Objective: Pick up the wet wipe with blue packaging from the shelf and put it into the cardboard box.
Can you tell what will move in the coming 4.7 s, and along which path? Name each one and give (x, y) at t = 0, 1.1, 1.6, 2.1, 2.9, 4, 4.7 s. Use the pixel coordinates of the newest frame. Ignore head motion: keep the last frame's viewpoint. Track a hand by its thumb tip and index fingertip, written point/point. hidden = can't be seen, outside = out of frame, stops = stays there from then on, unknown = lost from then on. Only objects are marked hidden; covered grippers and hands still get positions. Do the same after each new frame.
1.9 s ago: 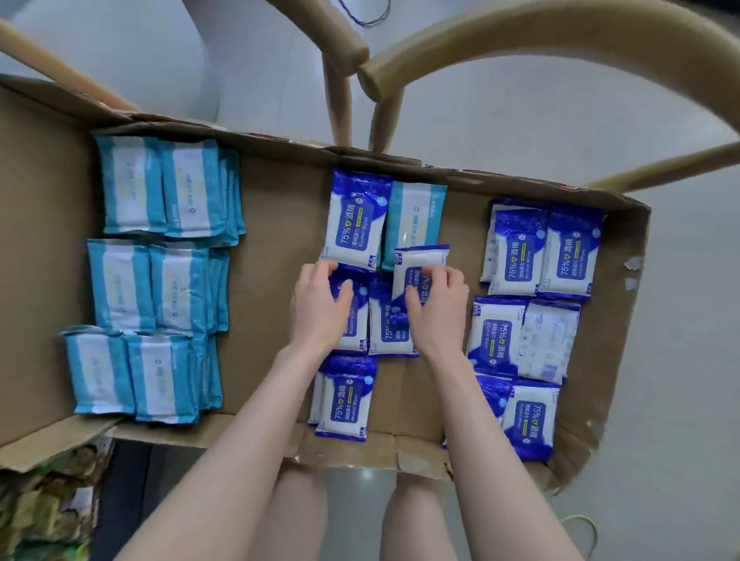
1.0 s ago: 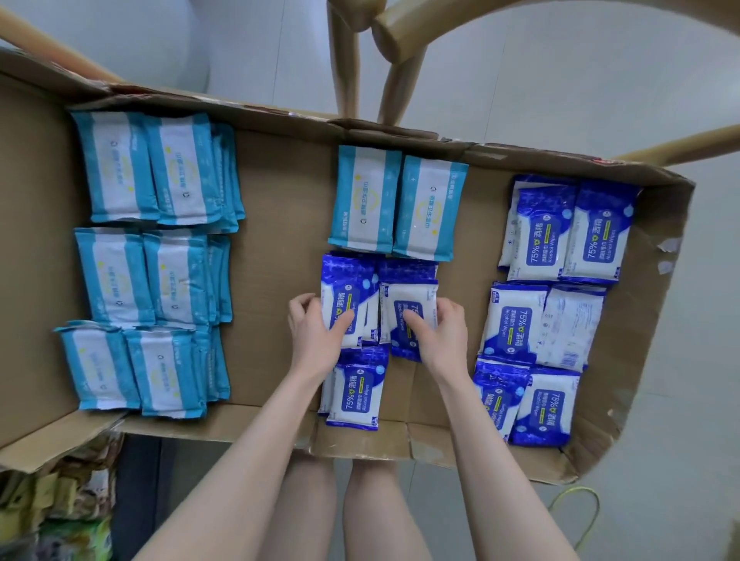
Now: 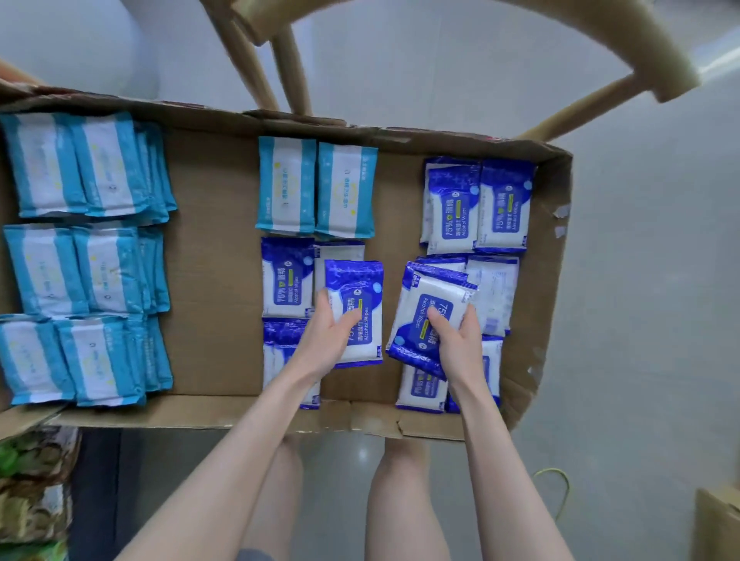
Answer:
dark blue alcohol wipe packs: (354, 310) (459, 207) stops
dark blue alcohol wipe packs: (429, 320) (510, 207) (512, 216) stops
teal wet wipe packs: (287, 185) (287, 185) (287, 185) (287, 182) (283, 186) (3, 282) (17, 269)
teal wet wipe packs: (346, 191) (346, 191) (346, 191) (345, 188) (342, 188) (84, 283) (89, 265)
left hand: (360, 305)/(344, 284) (469, 210)/(421, 181) (399, 203)/(386, 188) (291, 190)/(253, 170) (290, 197)/(274, 187) (5, 286)/outside (22, 280)/outside
right hand: (429, 307)/(441, 297) (503, 206)/(523, 175) (466, 195)/(471, 179) (334, 195)/(368, 177) (330, 191)/(354, 177) (64, 284)/(79, 263) (69, 278)/(112, 234)

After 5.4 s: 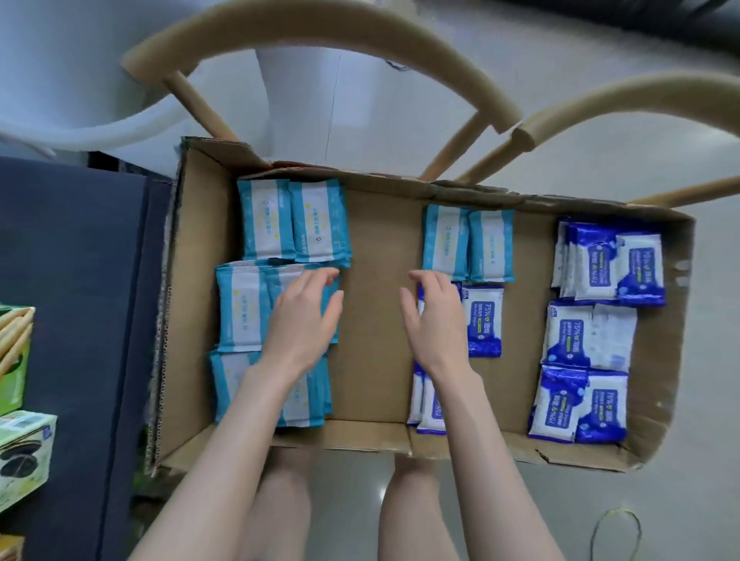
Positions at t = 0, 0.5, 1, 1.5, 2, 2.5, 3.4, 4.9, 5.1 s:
teal wet wipe packs: (446, 242) (446, 242) (445, 236) (432, 242) (316, 267) (260, 213) (256, 212) (259, 222) (259, 222)
teal wet wipe packs: (491, 245) (491, 245) (489, 241) (496, 241) (392, 260) (309, 215) (308, 215) (314, 221) (314, 221)
dark blue alcohol wipe packs: (430, 403) (430, 403) (430, 403) (430, 403) (430, 403) (430, 403) (430, 403) (458, 395) (483, 375)
left hand: (337, 290)/(336, 272) (469, 292)/(462, 281) (457, 242)/(424, 228) (446, 246)/(428, 238) (322, 263)/(305, 254) (255, 214)/(238, 198) (254, 221)/(246, 201) (450, 390)/(445, 392) (457, 365)/(454, 365)
right hand: (405, 288)/(409, 272) (514, 292)/(508, 284) (489, 248)/(513, 230) (488, 246)/(500, 234) (389, 259)/(396, 245) (298, 217)/(317, 202) (324, 222)/(334, 200) (454, 396)/(458, 391) (478, 373)/(482, 365)

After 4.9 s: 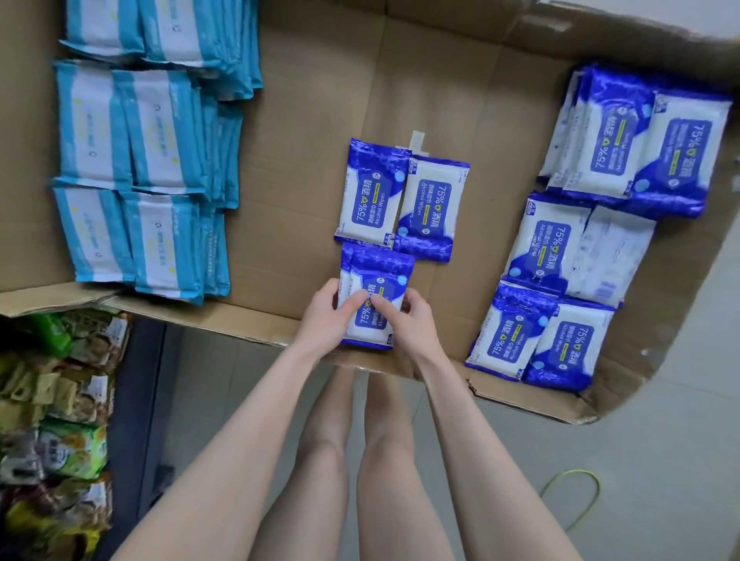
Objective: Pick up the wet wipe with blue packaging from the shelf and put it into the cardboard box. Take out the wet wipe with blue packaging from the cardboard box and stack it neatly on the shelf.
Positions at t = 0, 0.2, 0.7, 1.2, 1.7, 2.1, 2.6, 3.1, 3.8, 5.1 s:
dark blue alcohol wipe packs: (373, 296) (404, 274) (427, 214) (431, 255) (497, 315) (627, 296) (595, 262) (614, 263) (599, 264) (599, 264)
dark blue alcohol wipe packs: (372, 194) (372, 194) (373, 198) (368, 250) (411, 298) (567, 291) (554, 249) (557, 259) stops
left hand: (366, 290)/(362, 292) (374, 256)/(374, 257) (383, 187)/(364, 192) (372, 231)/(379, 237) (422, 285)/(419, 280) (579, 279)/(558, 266) (570, 250)/(528, 214) (578, 259)/(548, 225) outside (79, 241)/(66, 221)
right hand: (371, 298)/(381, 295) (402, 270)/(413, 264) (423, 205)/(442, 206) (427, 247)/(433, 246) (502, 313)/(508, 309) (649, 294)/(671, 291) (626, 258)/(692, 221) (661, 260)/(672, 232) outside (144, 251)/(182, 227)

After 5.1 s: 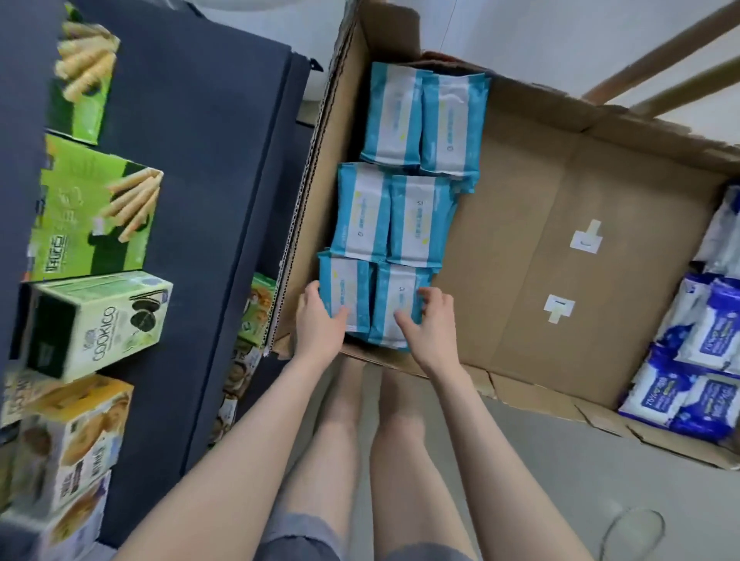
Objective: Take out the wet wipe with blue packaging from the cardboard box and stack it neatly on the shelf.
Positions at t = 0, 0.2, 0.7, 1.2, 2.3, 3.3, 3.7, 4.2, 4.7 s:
teal wet wipe pack: (345, 291) (345, 291) (320, 338) hidden hidden hidden hidden hidden hidden
teal wet wipe pack: (400, 304) (398, 304) (417, 334) hidden hidden hidden hidden hidden hidden
left hand: (343, 300)/(322, 282) (347, 293)/(323, 288) (311, 324)/(301, 319) outside unknown
right hand: (398, 311)/(418, 291) (394, 300)/(423, 286) (423, 327)/(430, 318) unknown

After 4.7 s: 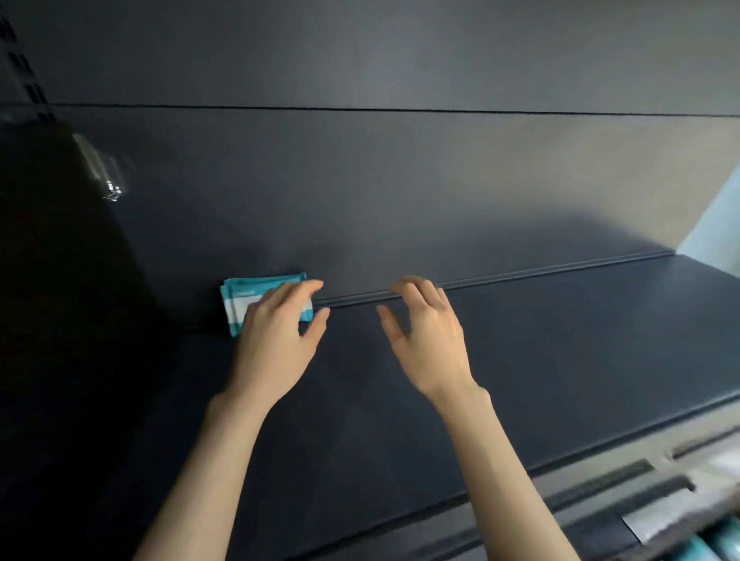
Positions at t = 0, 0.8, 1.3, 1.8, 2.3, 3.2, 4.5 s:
teal wet wipe pack: hidden outside outside outside outside outside (387, 478)
teal wet wipe pack: hidden outside outside outside outside outside (478, 435)
left hand: (322, 307)/(318, 285) outside outside outside outside outside (358, 490)/(363, 495)
right hand: (385, 305)/(391, 289) outside outside outside outside outside (499, 447)/(505, 432)

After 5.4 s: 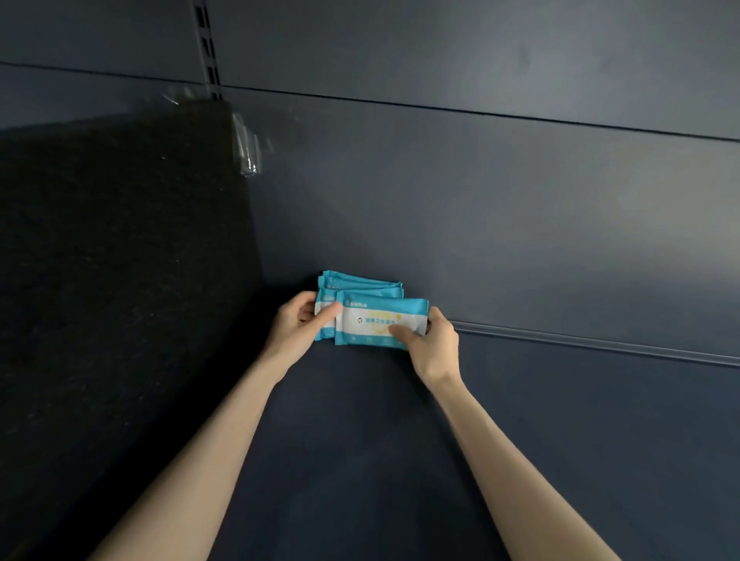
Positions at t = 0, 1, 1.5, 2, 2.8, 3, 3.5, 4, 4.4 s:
teal wet wipe pack: (335, 315) (358, 302) (360, 301) (360, 301) hidden hidden hidden hidden hidden
teal wet wipe pack: (382, 322) (357, 315) (359, 315) (359, 315) hidden hidden hidden hidden hidden
left hand: (337, 304)/(335, 302) (339, 314)/(323, 277) (366, 328)/(363, 305) outside outside outside outside outside outside
right hand: (392, 325)/(407, 324) (365, 325)/(388, 276) (428, 333)/(442, 309) outside outside outside outside outside outside

